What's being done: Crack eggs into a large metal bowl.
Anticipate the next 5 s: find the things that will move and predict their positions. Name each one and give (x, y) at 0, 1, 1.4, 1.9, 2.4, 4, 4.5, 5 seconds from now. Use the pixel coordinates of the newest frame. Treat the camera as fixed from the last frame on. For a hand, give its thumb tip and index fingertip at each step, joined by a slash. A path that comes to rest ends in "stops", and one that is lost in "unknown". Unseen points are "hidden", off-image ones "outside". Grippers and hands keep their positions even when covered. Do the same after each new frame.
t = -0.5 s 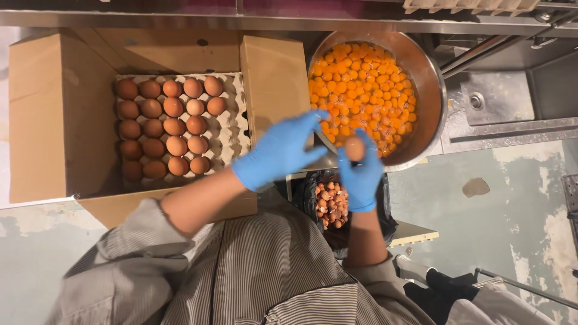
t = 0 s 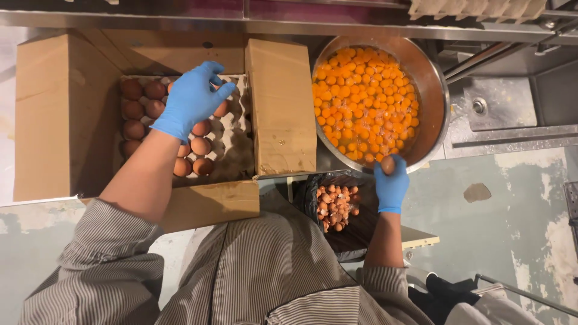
brown egg: (388, 165) (432, 177) hidden hidden hidden hidden hidden hidden
brown egg: (219, 108) hidden hidden (347, 163) (395, 160) hidden hidden hidden
left hand: (232, 88)/(219, 69) (218, 111)/(220, 103) (220, 97)/(219, 89) (338, 171)/(327, 152) (277, 129)/(285, 123) (218, 108)/(207, 104) (222, 91)/(213, 74) (222, 92)/(220, 74)
right hand: (376, 162)/(390, 156) (415, 167)/(432, 165) (389, 182)/(414, 172) (334, 162)/(350, 144) (383, 153)/(394, 149) unknown

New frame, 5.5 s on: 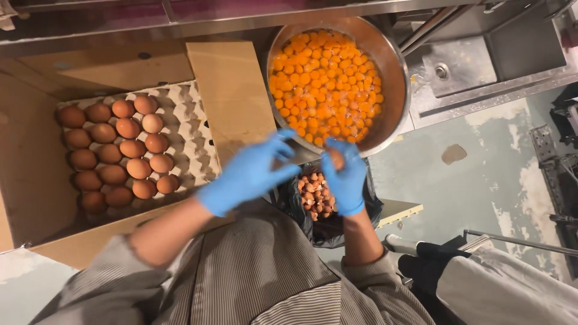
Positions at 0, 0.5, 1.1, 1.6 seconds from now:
brown egg: (335, 160) (370, 138) (373, 112) hidden
brown egg: (167, 184) (167, 184) (179, 186) (219, 152)
left hand: (294, 169)/(289, 134) (169, 200)/(167, 184) (170, 187)/(175, 181) (238, 164)/(235, 135)
right hand: (323, 155)/(330, 143) (358, 137)/(372, 127) (358, 110)/(374, 105) (356, 160)/(381, 136)

